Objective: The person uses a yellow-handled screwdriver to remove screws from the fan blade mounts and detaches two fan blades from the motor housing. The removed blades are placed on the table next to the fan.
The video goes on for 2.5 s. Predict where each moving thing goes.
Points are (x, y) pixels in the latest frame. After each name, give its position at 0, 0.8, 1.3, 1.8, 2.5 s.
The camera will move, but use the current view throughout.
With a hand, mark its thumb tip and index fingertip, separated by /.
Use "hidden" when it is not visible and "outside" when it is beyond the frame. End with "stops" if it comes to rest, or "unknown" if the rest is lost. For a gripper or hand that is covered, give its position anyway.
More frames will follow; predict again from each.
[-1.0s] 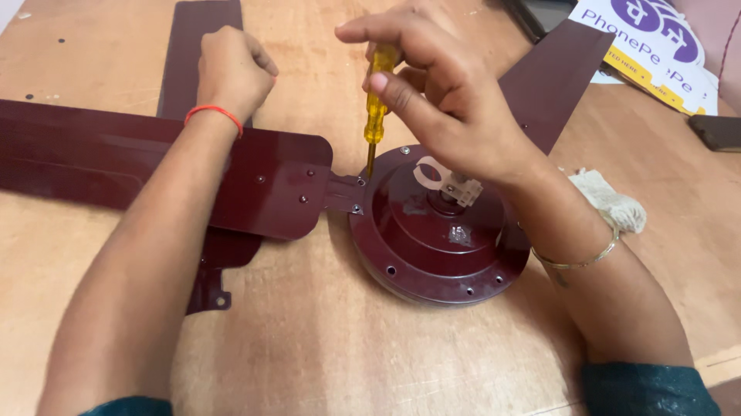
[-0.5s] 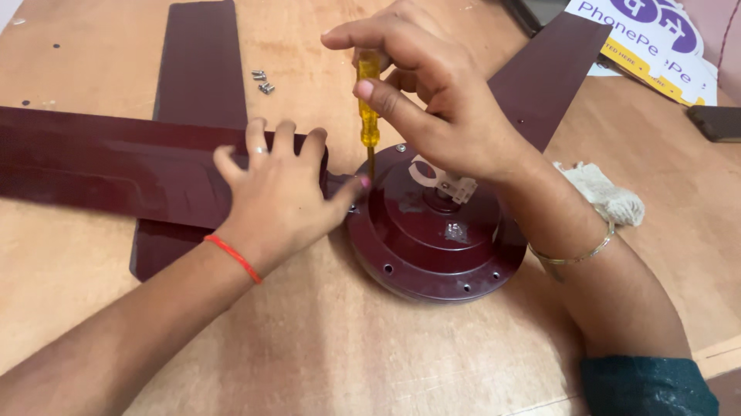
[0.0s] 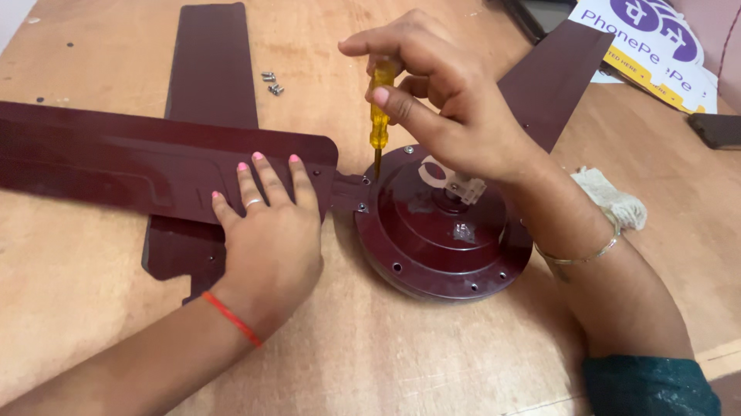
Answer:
maroon fan blade: (145, 164) (222, 118) (189, 106) (195, 107) (192, 114)
left hand: (308, 227)/(290, 157) (218, 213)/(276, 184) (138, 187)/(184, 154) (134, 181)/(197, 133) (409, 303)/(413, 223)
right hand: (372, 94)/(353, 59) (372, 99)/(351, 64) (368, 98)/(347, 63) (369, 98)/(345, 63) (442, 60)/(412, 21)

